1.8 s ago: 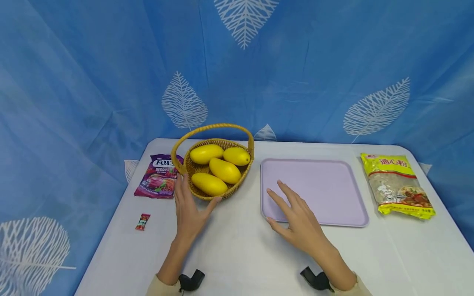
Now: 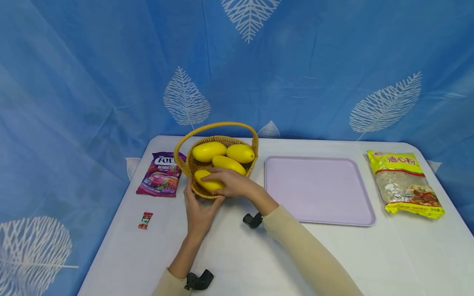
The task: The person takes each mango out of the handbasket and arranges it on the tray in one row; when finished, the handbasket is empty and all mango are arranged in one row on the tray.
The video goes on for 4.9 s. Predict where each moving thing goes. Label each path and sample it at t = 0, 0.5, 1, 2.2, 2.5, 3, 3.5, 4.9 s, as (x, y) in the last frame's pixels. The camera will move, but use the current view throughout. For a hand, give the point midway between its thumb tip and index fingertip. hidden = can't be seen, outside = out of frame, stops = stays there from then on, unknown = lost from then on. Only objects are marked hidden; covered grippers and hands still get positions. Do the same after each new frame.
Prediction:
yellow mango: (210, 182) (210, 180) (211, 174) (279, 167) (287, 172) (287, 177) (285, 178) (275, 182)
yellow mango: (229, 167) (229, 167) (229, 167) (229, 167) (229, 167) (229, 167) (229, 167) (220, 179)
right hand: (208, 187) (208, 186) (209, 180) (277, 172) (285, 176) (285, 179) (282, 180) (222, 180)

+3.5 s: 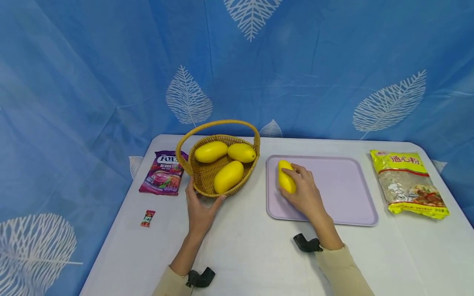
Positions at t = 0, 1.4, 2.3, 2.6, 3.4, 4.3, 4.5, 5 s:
yellow mango: (287, 178) (276, 181) stops
yellow mango: (229, 177) (226, 177) (221, 175) (221, 175) (221, 169) (264, 161) (277, 163) (301, 173)
right hand: (284, 180) (224, 179) (214, 180) (215, 179) (216, 176) (263, 171) (276, 173) (300, 180)

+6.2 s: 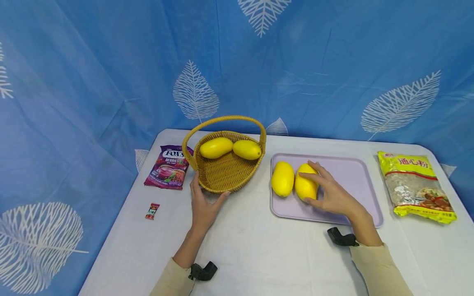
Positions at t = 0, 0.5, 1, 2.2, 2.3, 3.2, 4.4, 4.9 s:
yellow mango: (247, 150) (247, 150) (247, 150) (233, 157) (233, 157) (233, 158) (234, 157) (248, 159)
right hand: (305, 189) (296, 180) (251, 168) (228, 158) (228, 159) (228, 160) (230, 160) (245, 167)

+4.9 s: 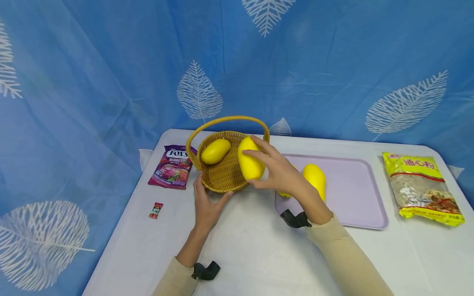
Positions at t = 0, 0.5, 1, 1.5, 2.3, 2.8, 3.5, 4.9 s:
yellow mango: (251, 159) (294, 159) (345, 173) (340, 186) stops
right hand: (248, 167) (293, 171) (342, 181) (337, 192) (336, 193) (336, 190) (306, 169) (217, 155)

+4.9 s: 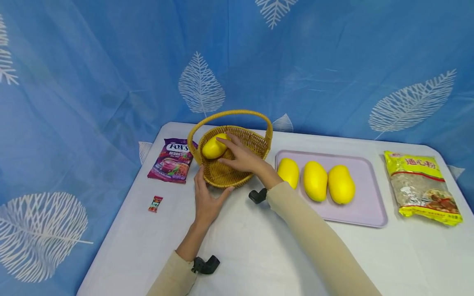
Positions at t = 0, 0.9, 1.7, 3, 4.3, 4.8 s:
yellow mango: (216, 146) (217, 161) (228, 158) (258, 161) (351, 163) (369, 177)
right hand: (219, 150) (212, 167) (223, 164) (255, 173) (349, 174) (366, 185)

